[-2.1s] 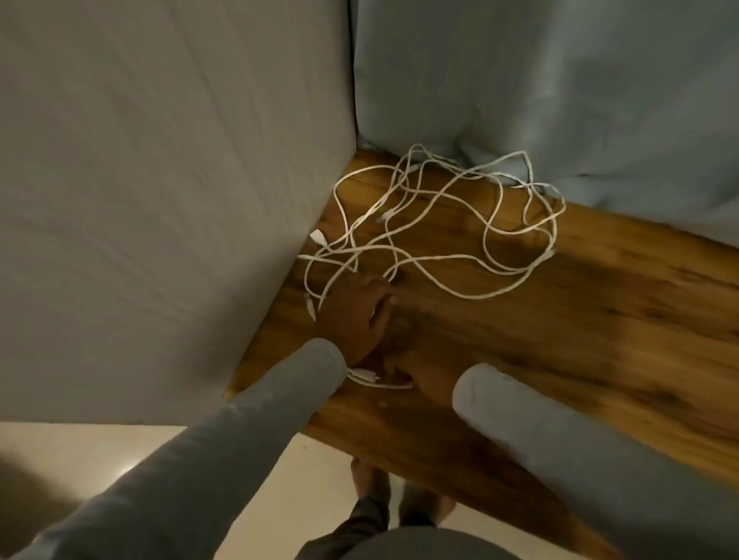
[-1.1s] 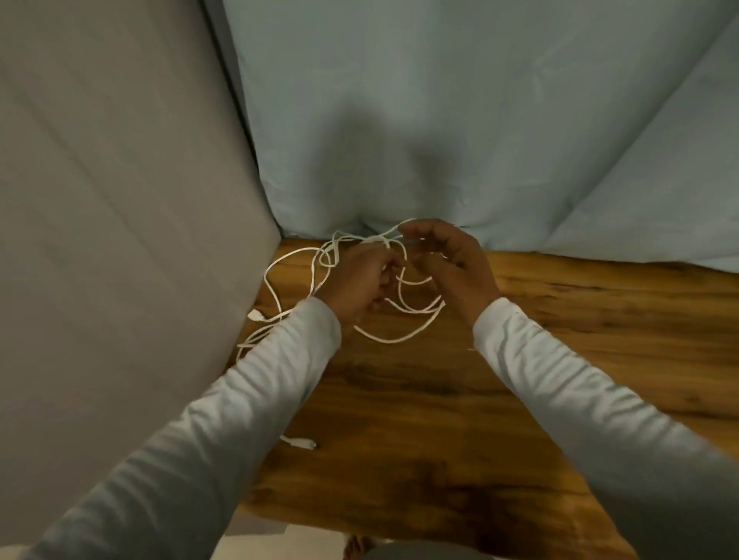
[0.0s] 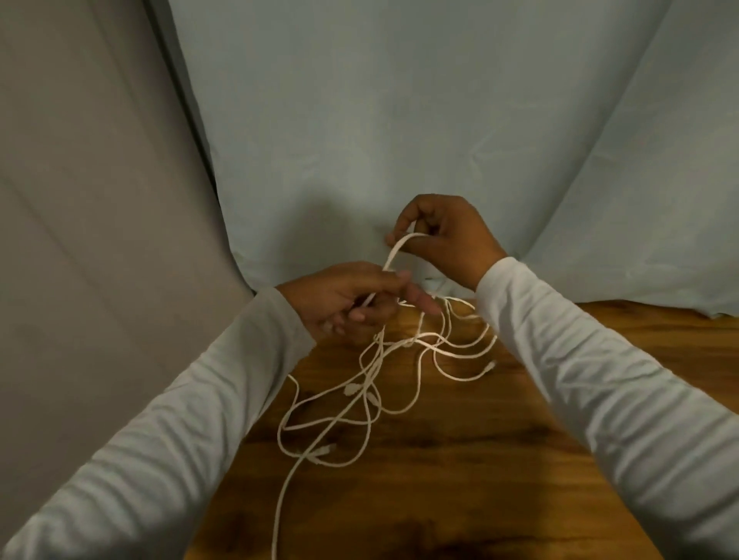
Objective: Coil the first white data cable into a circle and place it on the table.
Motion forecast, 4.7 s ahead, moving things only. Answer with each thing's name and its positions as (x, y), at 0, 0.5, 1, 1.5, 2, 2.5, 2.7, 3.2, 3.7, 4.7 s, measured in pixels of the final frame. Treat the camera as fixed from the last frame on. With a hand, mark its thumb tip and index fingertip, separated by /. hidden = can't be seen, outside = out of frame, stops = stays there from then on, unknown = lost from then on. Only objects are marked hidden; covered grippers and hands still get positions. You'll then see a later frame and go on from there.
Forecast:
white data cable: (395, 271) (363, 286) (376, 258) (355, 240) (372, 253) (366, 228) (360, 231) (393, 269) (366, 235) (376, 274)
left hand: (410, 270)/(436, 307) (360, 213)/(395, 221) (384, 227)/(398, 265) (347, 180)/(355, 198) (384, 230)/(409, 264) (364, 180)/(383, 181) (362, 190)/(385, 190) (401, 247)/(427, 280) (373, 211)/(397, 222) (385, 250)/(401, 275)
right hand: (387, 237)/(397, 236) (363, 318)/(361, 310) (387, 241)/(389, 230) (346, 305)/(361, 313) (397, 219)/(400, 209) (363, 286)/(373, 286) (376, 294)/(376, 295) (412, 227)/(417, 217) (372, 300)/(373, 299) (389, 259)/(391, 249)

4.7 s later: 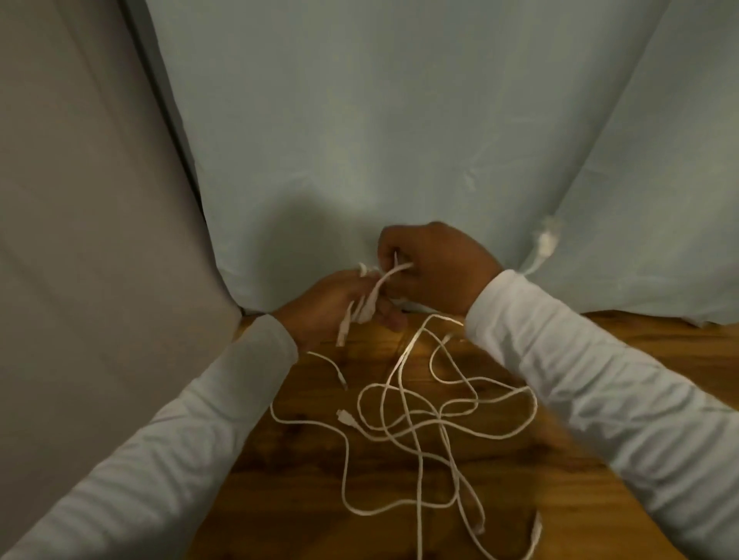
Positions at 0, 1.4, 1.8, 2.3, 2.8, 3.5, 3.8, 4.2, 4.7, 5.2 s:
white data cable: (371, 297) (395, 277) (392, 282) (360, 264) (386, 283) (387, 283) (386, 289) (375, 293) (379, 303) (440, 314)
left hand: (380, 271)/(397, 297) (385, 247)/(396, 270) (369, 250)/(377, 276) (332, 243)/(347, 271) (359, 261)/(375, 285) (359, 265)/(373, 273) (360, 266)/(361, 265) (366, 277)/(366, 275) (362, 277)/(368, 279) (422, 302)/(429, 297)
right hand: (384, 281)/(386, 271) (397, 287)/(389, 281) (437, 232)/(391, 259) (427, 294)/(425, 289) (408, 305)/(397, 281) (395, 296)/(388, 301) (392, 303)/(393, 300) (391, 314)/(378, 301) (386, 357)/(374, 345) (457, 311)/(470, 312)

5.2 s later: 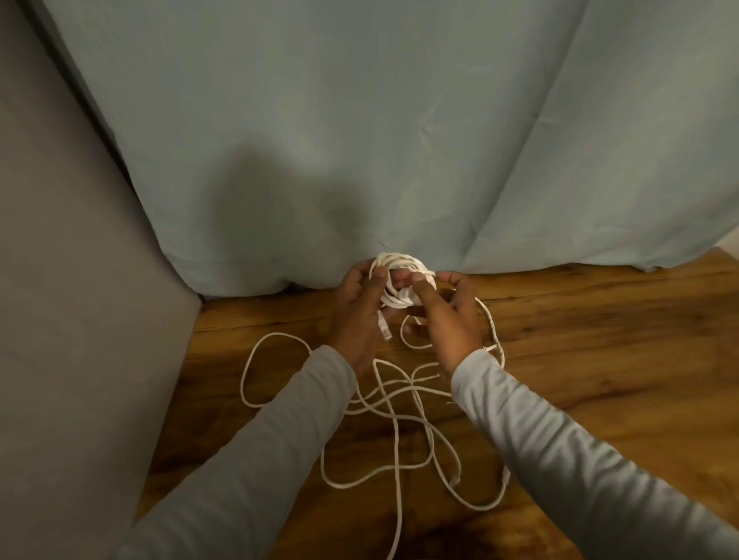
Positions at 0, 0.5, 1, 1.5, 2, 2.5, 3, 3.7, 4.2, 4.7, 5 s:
white data cable: (402, 281) (450, 294) (507, 318) (545, 321) (581, 312) (582, 339) (564, 353) (564, 352) (563, 346) (567, 348) (568, 350)
left hand: (382, 270)/(390, 264) (433, 285)/(437, 279) (495, 309)/(493, 306) (531, 317)/(532, 312) (572, 307)/(567, 300) (577, 335)/(577, 319) (565, 349)/(575, 335) (553, 336)/(563, 328) (550, 329)/(555, 322) (560, 333)/(553, 317) (560, 334)/(555, 321)
right hand: (417, 275)/(431, 275) (456, 291)/(471, 286) (520, 310)/(526, 310) (564, 318)/(570, 313) (596, 306)/(586, 306) (599, 329)/(594, 331) (579, 354)/(576, 344) (589, 371)/(585, 363) (592, 370)/(582, 358) (581, 365)/(578, 343) (579, 368)/(578, 338)

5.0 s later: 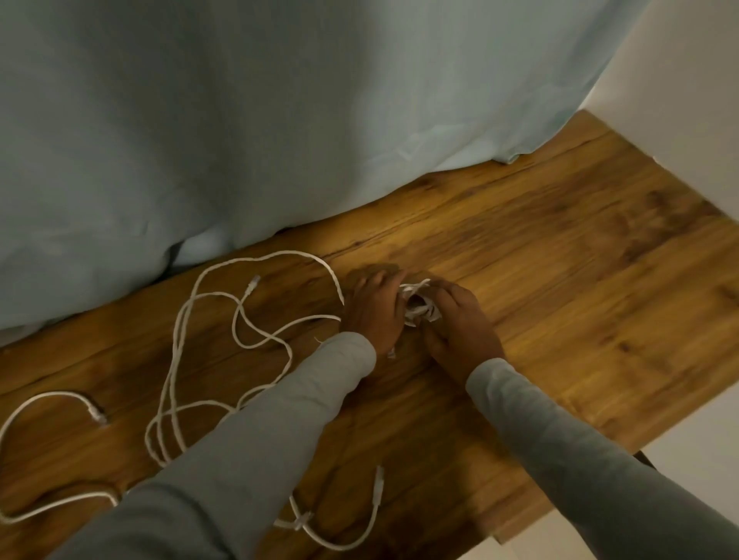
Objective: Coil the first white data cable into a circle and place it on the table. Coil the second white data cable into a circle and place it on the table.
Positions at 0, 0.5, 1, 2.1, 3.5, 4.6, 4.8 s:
white data cable: (418, 304) (414, 308) (408, 317) (408, 317) hidden hidden hidden
white data cable: (229, 404) (229, 404) (229, 404) (273, 432) outside outside outside
left hand: (404, 290)/(402, 269) (393, 288)/(402, 275) (293, 400)/(303, 392) (244, 493)/(256, 449) unknown
right hand: (426, 329)/(422, 290) (406, 326)/(418, 291) (356, 421)/(359, 414) (258, 494)/(266, 480) outside outside outside

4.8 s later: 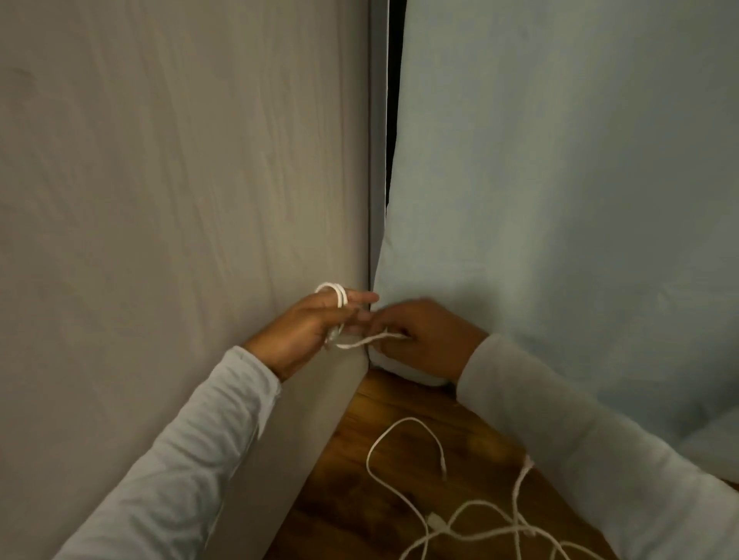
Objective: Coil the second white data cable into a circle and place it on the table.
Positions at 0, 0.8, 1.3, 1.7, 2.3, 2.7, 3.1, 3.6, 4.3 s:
white data cable: (343, 323) (343, 317) (356, 316) (367, 358) (344, 329) (379, 364) (356, 328) (366, 380) (389, 383)
left hand: (359, 306)/(379, 302) (348, 295)/(373, 300) (359, 285)/(381, 290) (383, 336)/(394, 364) (359, 306)/(382, 331) (384, 345)/(409, 363) (354, 300)/(378, 304) (373, 357)/(385, 382) (394, 367)/(418, 391)
right hand: (373, 341)/(367, 341) (366, 354)/(364, 359) (367, 366)/(364, 363) (384, 320)/(390, 314) (360, 370)/(364, 376) (394, 321)/(383, 314) (376, 366)/(366, 371) (385, 386)/(376, 380) (398, 349)/(378, 341)

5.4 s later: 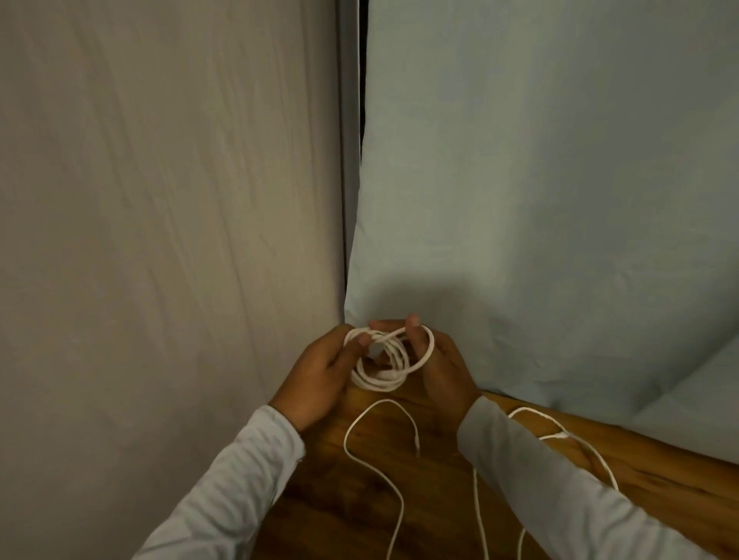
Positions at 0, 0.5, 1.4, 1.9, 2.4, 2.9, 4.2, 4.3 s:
white data cable: (385, 358) (355, 343) (416, 372) (421, 378) (422, 377) (455, 402) outside outside
left hand: (365, 333)/(374, 350) (333, 326)/(347, 347) (399, 360)/(407, 367) (403, 363)/(414, 363) (411, 361)/(419, 364) (446, 383)/(455, 387) outside outside
right hand: (410, 318)/(373, 331) (410, 389)/(407, 361) (413, 364)/(406, 372) (418, 376)/(420, 380) (415, 405)/(414, 382) (453, 470)/(445, 458) outside outside

